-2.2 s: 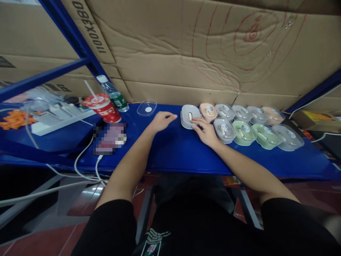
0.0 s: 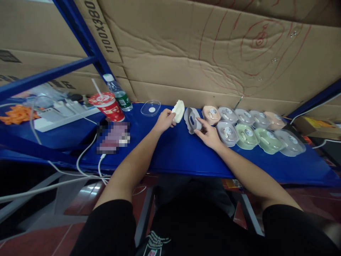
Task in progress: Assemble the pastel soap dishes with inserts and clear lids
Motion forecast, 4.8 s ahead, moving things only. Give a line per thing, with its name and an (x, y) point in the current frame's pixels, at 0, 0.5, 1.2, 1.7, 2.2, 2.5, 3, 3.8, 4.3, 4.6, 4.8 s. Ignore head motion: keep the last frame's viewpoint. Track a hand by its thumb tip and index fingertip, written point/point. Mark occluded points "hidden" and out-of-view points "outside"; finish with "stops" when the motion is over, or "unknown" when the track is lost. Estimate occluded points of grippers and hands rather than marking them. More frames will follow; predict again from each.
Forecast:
grey soap dish: (192, 120) (192, 118) (160, 110) (163, 113) (164, 112) (167, 112) (169, 114) stops
cream soap dish insert: (178, 111) (183, 118) (186, 116) (185, 114) (181, 114) (186, 116) stops
clear soap dish lid: (212, 112) (212, 112) (212, 112) (212, 112) (212, 112) (212, 112) (208, 113) (188, 116) (153, 108) stops
left hand: (175, 114)/(172, 115) (176, 119)/(172, 123) (161, 108)/(158, 104) (170, 118)/(164, 112) (171, 121)/(165, 112) (173, 121)/(166, 112) (174, 122)/(167, 111) (174, 110)/(176, 108) (145, 109)/(141, 105) (152, 109)/(145, 109) (153, 110)/(148, 111)
right hand: (195, 130)/(196, 118) (197, 129)/(197, 117) (166, 120)/(162, 113) (185, 123)/(185, 118) (187, 121)/(185, 113) (199, 124)/(205, 112) (205, 118)/(205, 112) (204, 108)/(201, 105) (200, 121)/(205, 114) (205, 123)/(201, 118) (205, 122)/(200, 118)

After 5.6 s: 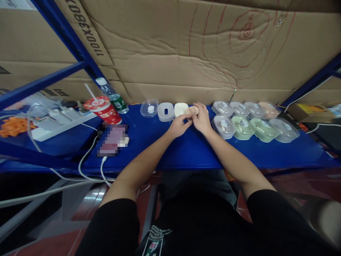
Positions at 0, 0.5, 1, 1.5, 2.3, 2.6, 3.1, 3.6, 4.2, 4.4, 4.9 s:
peach soap dish: (192, 112) (194, 112) (186, 107) (191, 100) (199, 96) (197, 98) (184, 106) (169, 99) (163, 105) (164, 106) (167, 106)
cream soap dish insert: hidden hidden hidden (179, 103) (183, 107) (189, 114) (188, 122) (187, 118) (185, 107) (182, 109) (182, 108)
left hand: (192, 121)/(193, 119) (188, 118)/(189, 123) (187, 115)/(182, 118) (182, 111)/(178, 114) (187, 111)/(183, 116) (188, 116)/(186, 123) (179, 107)/(175, 106) (167, 105)/(167, 106) (164, 104)/(165, 105) (163, 103)/(166, 105) (169, 108)/(169, 114)
right hand: (195, 113)/(193, 104) (190, 119)/(192, 119) (182, 117)/(185, 115) (189, 109)/(191, 106) (197, 106)/(198, 101) (196, 106)/(198, 102) (187, 118)/(181, 113) (184, 122)/(185, 115) (188, 116)/(186, 116) (186, 116)/(182, 116) (187, 117)/(186, 110)

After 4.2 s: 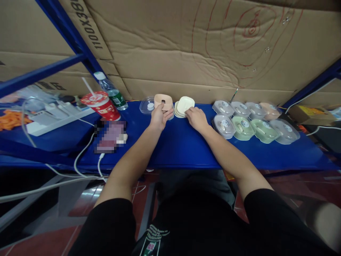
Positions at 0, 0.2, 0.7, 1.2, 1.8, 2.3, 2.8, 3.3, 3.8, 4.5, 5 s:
grey soap dish: (165, 107) (165, 107) (165, 107) (165, 107) (165, 107) (166, 112) (167, 115) (164, 114) stops
grey soap dish: (224, 127) (224, 127) (224, 127) (224, 127) (224, 127) (224, 127) (224, 127) (224, 127) (219, 132) (190, 126) (191, 124)
clear soap dish lid: (225, 124) (225, 124) (225, 124) (225, 124) (225, 124) (225, 124) (225, 124) (225, 124) (210, 122) (188, 119) (149, 88)
left hand: (164, 102)/(164, 103) (163, 101)/(166, 103) (168, 107)/(168, 112) (168, 118)/(166, 103) (164, 117)/(161, 109) (167, 114)/(160, 103) (166, 116)/(154, 107) (162, 115)/(152, 108) (165, 107)/(150, 94) (184, 129)/(182, 112) (144, 96)/(139, 91)
right hand: (188, 115)/(186, 115) (186, 114)/(182, 115) (187, 116)/(186, 108) (186, 118)/(186, 109) (185, 119)/(186, 110) (186, 119)/(187, 107) (185, 122)/(186, 110) (184, 123)/(186, 109) (198, 121)/(203, 110) (189, 130)/(187, 111) (193, 108)/(194, 103)

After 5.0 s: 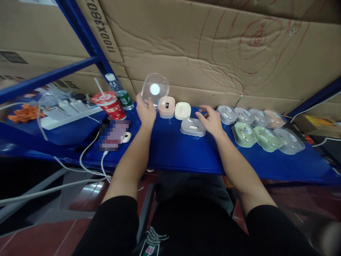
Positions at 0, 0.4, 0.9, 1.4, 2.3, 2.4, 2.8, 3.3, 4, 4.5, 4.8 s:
grey soap dish: (193, 127) (193, 127) (190, 125) (189, 125) (192, 107) (193, 107) (204, 103) (205, 102) (207, 101) (205, 101) (199, 103)
clear soap dish lid: (155, 90) (149, 106) (150, 102) stops
cream soap dish insert: hidden hidden hidden hidden (187, 111) (187, 111) (172, 93) (165, 91) (186, 108) (186, 105) (183, 106)
left hand: (149, 97)/(145, 92) (136, 101)/(134, 102) (150, 101)/(145, 110) (136, 97)/(141, 108) unknown
right hand: (196, 111)/(198, 106) (199, 114)/(200, 111) (190, 136)/(190, 117) (190, 136)/(189, 116) (193, 113)/(192, 101) (194, 112)/(193, 101) (202, 105)/(203, 98) unknown

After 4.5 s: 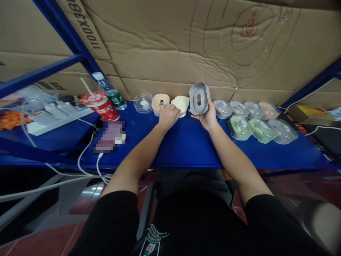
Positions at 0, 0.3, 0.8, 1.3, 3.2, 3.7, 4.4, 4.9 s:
grey soap dish: (199, 99) (194, 101) (190, 101) (155, 94) (159, 100) (159, 100) (159, 100) hidden
grey soap dish: (223, 110) (223, 110) (223, 110) (220, 109) (200, 115) (200, 114) (190, 101) (164, 89)
clear soap dish lid: (223, 107) (223, 107) (223, 107) (220, 107) (140, 106) stops
cream soap dish insert: hidden hidden hidden hidden hidden hidden (209, 117) (197, 114)
left hand: (181, 115)/(180, 115) (181, 115)/(181, 112) (191, 121)/(191, 118) (158, 106)/(159, 104) (133, 101)/(129, 101) unknown
right hand: (208, 98)/(194, 101) (203, 99)/(190, 104) (195, 100)/(185, 100) (205, 112)/(215, 104) (201, 108)/(205, 103) (197, 119)/(202, 107) (202, 98)/(187, 101) (193, 109)/(198, 100)

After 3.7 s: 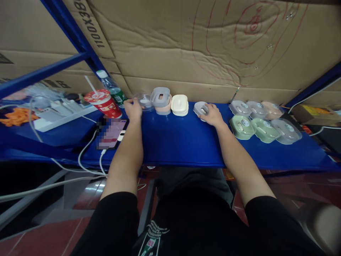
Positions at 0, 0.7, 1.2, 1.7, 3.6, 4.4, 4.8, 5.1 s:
grey soap dish: (201, 111) (192, 97) (166, 85) (159, 93) stops
cream soap dish insert: hidden (210, 114) (199, 111) (200, 111) (180, 102) stops
green soap dish: (242, 127) (242, 127) (242, 127) (242, 127) hidden (192, 128) (191, 127) (190, 126)
clear soap dish lid: (243, 124) (243, 124) (243, 124) (243, 124) hidden (191, 118) (199, 110) (194, 104)
right hand: (199, 116)/(204, 104) (204, 95)/(189, 98) (195, 106)/(200, 97) (196, 120)/(202, 108) unknown

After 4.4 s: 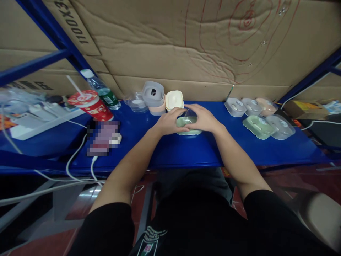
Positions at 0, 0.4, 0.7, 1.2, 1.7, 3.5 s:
green soap dish: (189, 128) (187, 127) (187, 126) (187, 126) (187, 126) (183, 111)
clear soap dish lid: (187, 118) (195, 110) (190, 103) (144, 78) (127, 94) (134, 98)
left hand: (188, 131)/(187, 110) (187, 120)/(188, 115) (180, 113)/(184, 107) (155, 98)/(143, 96) (137, 102)/(129, 100) (182, 120)/(178, 100)
right hand: (184, 127)/(182, 106) (179, 118)/(190, 92) (180, 115)/(190, 95) (182, 112)/(186, 94) (184, 114)/(187, 104) (185, 120)/(185, 103)

